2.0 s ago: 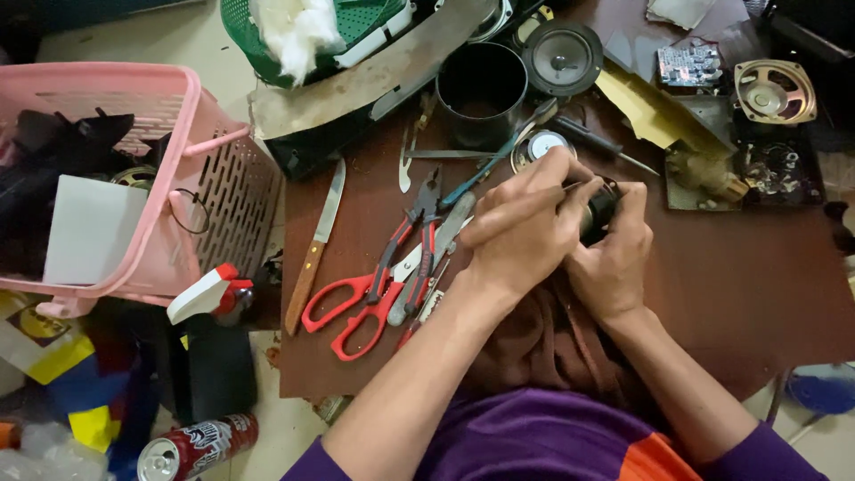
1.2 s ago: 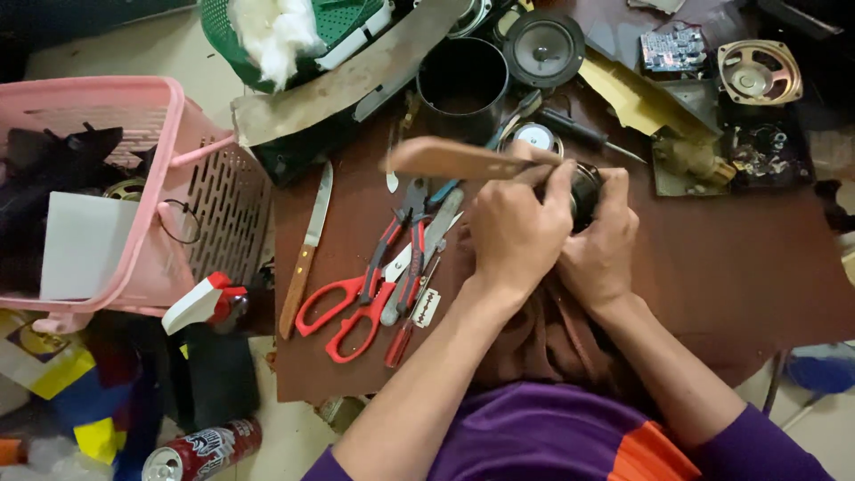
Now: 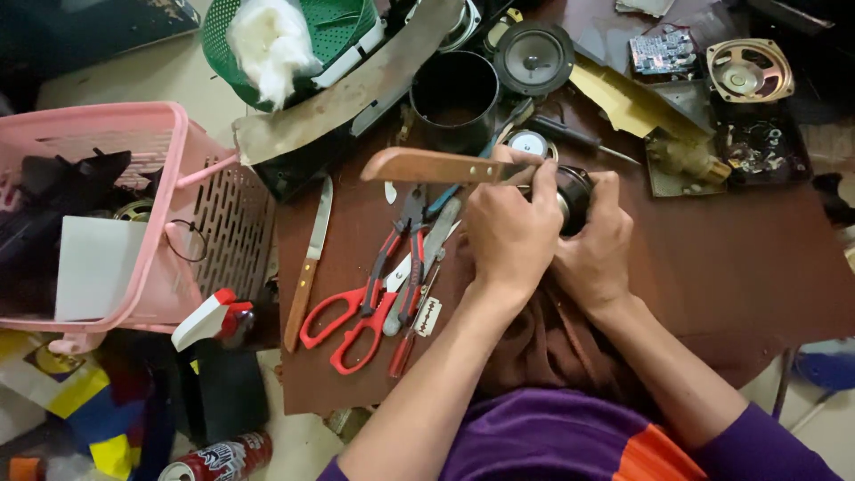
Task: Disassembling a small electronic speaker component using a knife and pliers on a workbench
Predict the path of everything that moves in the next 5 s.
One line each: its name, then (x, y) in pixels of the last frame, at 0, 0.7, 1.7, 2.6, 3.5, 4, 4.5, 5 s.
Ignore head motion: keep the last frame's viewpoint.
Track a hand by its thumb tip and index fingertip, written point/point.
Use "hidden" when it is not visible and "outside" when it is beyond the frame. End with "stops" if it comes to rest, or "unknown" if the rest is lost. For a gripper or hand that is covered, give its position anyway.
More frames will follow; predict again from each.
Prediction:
wooden-handled knife: (461, 168) (470, 177) (466, 197) (432, 184) (421, 152) (429, 159) (438, 165) (436, 166)
small black speaker with silver magnet: (570, 200) (573, 200) (555, 207) (545, 207) (547, 208) (550, 206) (557, 205) (557, 203)
left hand: (555, 170)/(542, 170) (564, 170)/(552, 166) (549, 175)/(539, 173) (535, 170)/(522, 174) (531, 170)/(534, 175) (541, 173)/(535, 173) (548, 178)/(540, 176) (549, 175)/(541, 175)

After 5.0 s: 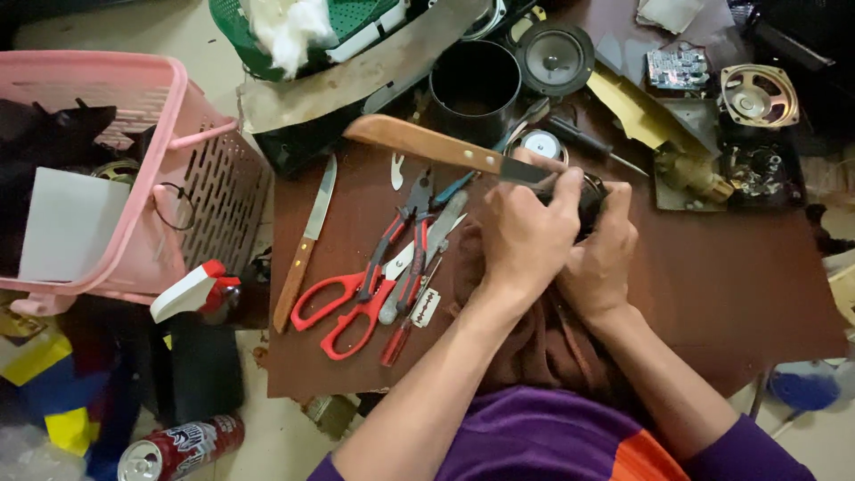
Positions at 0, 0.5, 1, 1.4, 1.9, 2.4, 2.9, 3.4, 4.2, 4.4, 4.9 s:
wooden-handled knife: (460, 155) (445, 158) (403, 180) (405, 205) (384, 206) (366, 186) (390, 276) (346, 262) (375, 259) (388, 258) (377, 205)
small black speaker with silver magnet: (586, 204) (576, 206) (604, 211) (589, 220) (623, 197) stops
black cylindrical speaker housing: (474, 90) (474, 90) (474, 90) (474, 90) (474, 90) (498, 88) (520, 210) (526, 212) (529, 200) (528, 193) (538, 197)
left hand: (575, 176)/(565, 175) (555, 171)/(544, 170) (505, 200)/(498, 199) (493, 218)/(481, 214) (482, 215)/(473, 221) (461, 196)/(463, 195) (446, 203)/(453, 190) (437, 210)/(470, 211) (464, 215)/(490, 212) (493, 220)/(500, 215) (491, 200)/(484, 195)
right hand: (542, 219)/(586, 196) (539, 222)/(586, 192) (613, 201)/(632, 199) (611, 199)/(643, 209) (550, 157)/(579, 120) (496, 135)/(524, 118) (536, 252)/(566, 253) (547, 214)/(564, 226) (532, 218)/(572, 155) (512, 236)/(565, 151) (529, 244)/(564, 157)

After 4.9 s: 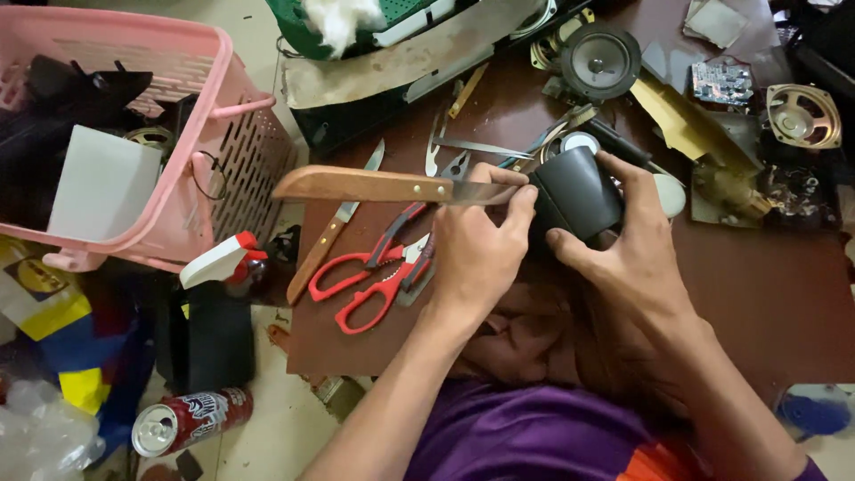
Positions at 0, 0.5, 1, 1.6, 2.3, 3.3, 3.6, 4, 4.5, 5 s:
wooden-handled knife: (412, 188) (440, 211) (509, 273) (411, 189) (400, 229) (498, 319) (516, 295) (509, 323) (517, 284) (458, 256)
black cylindrical speaker housing: (572, 195) (573, 195) (573, 192) (578, 199) (562, 215) (564, 196) stops
left hand: (528, 193)/(521, 188) (536, 193)/(533, 190) (552, 220)/(554, 209) (531, 184)/(526, 179) (529, 212)/(528, 209) (553, 238)/(554, 228) (570, 222)/(563, 219) (553, 241)/(567, 208) (565, 218)/(568, 208) (537, 217)/(538, 210)
right hand: (559, 241)/(601, 157) (556, 238)/(597, 155) (563, 233)/(602, 157) (582, 207)/(628, 171) (597, 193)/(595, 189) (570, 262)/(604, 163) (562, 257)/(599, 159) (562, 254)/(597, 155) (558, 254)/(591, 155) (567, 255)/(590, 157)

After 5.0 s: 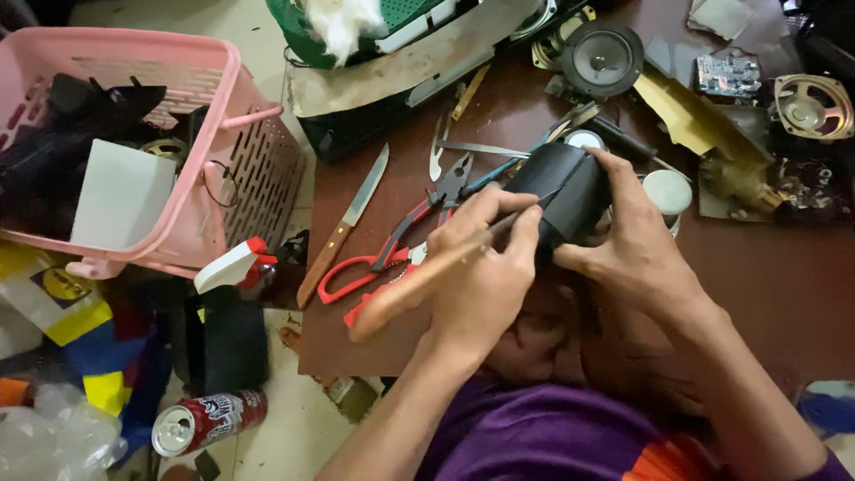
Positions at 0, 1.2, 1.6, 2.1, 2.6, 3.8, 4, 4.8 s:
wooden-handled knife: (454, 257) (621, 311) (447, 277) (442, 268) (470, 291) (532, 300) (526, 301) (520, 304)
black cylindrical speaker housing: (558, 192) (553, 175) (552, 205) (548, 205) (595, 176) (557, 179) (555, 181) (586, 212)
left hand: (531, 216)/(532, 209) (584, 221)/(583, 212) (536, 234)/(534, 221) (527, 228)/(528, 216) (545, 218)/(551, 189) (558, 222)/(587, 201) (552, 221)/(575, 199) (496, 248)/(515, 217)
right hand: (567, 253)/(588, 154) (569, 246)/(587, 154) (586, 207)/(578, 205) (593, 193)/(585, 202) (605, 203)/(598, 181) (561, 222)/(558, 203) (553, 218)/(552, 199) (597, 193)/(601, 221)

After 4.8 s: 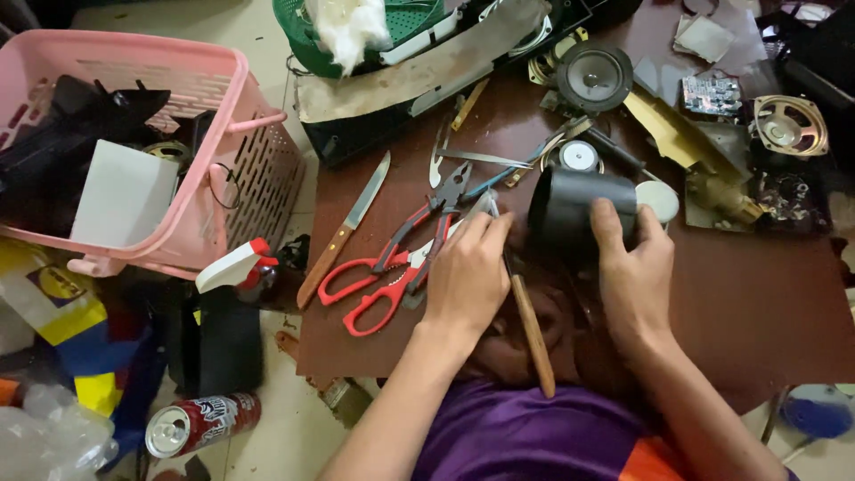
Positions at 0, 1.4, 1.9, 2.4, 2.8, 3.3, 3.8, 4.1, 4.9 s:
black cylindrical speaker housing: (583, 211) (607, 155) (613, 158) (611, 157) (611, 153) (620, 164) (611, 139) (598, 143) (596, 170)
red and grey pliers: (433, 215) (483, 207) (492, 193) (484, 200) (487, 202) (497, 225) (508, 234) (506, 239) (418, 194)
left hand: (495, 246)/(514, 217) (482, 249)/(469, 204) (464, 234)/(486, 168) (465, 228)/(486, 167) (460, 223)/(490, 172) (485, 262)/(498, 212) (523, 251)/(531, 243) (526, 247)/(531, 245) (412, 215)/(408, 177)
right hand: (593, 193)/(597, 220) (563, 190)/(602, 195) (556, 199)/(601, 199) (555, 208)/(600, 204) (551, 214)/(593, 204) (544, 215)/(596, 209) (552, 200)/(594, 190) (552, 194)/(587, 190) (616, 170)/(605, 162)

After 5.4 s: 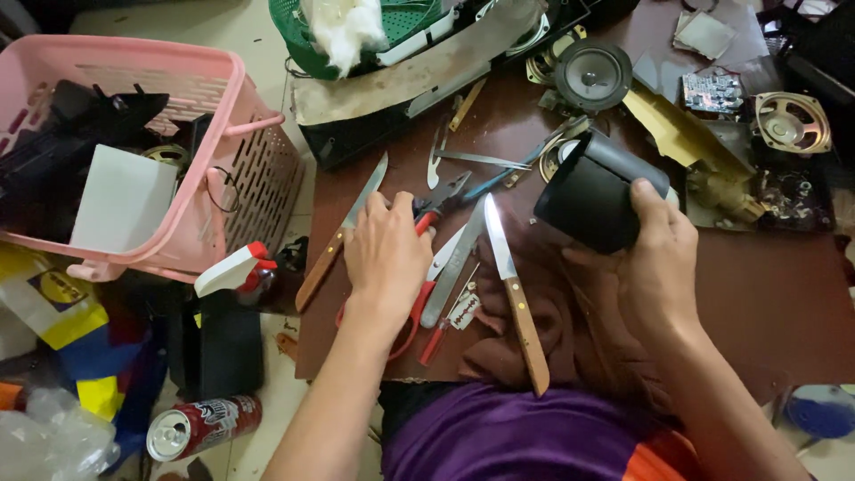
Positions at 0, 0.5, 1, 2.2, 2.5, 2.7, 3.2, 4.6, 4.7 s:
wooden-handled knife: (516, 294) (516, 294) (516, 293) (505, 272) (533, 279) (521, 269) (493, 254) (529, 289) (505, 262)
black cylindrical speaker housing: (601, 191) (621, 192) (599, 196) (584, 224) (583, 209) (581, 214) (576, 215) (575, 210) (579, 216)
left hand: (425, 231)/(405, 214) (429, 226)/(402, 215) (501, 276)/(508, 256) (553, 225)/(544, 208) (568, 224)/(577, 222) (563, 216)/(570, 213) (537, 202)/(536, 197) (580, 232)/(595, 214) (553, 203)/(565, 185)
right hand: (647, 184)/(618, 179) (657, 218)/(636, 189) (589, 239)/(599, 207) (554, 259)/(633, 193) (555, 235)/(622, 185) (540, 246)/(615, 186) (535, 246)/(619, 183) (552, 243)/(621, 189) (541, 250)/(621, 188)

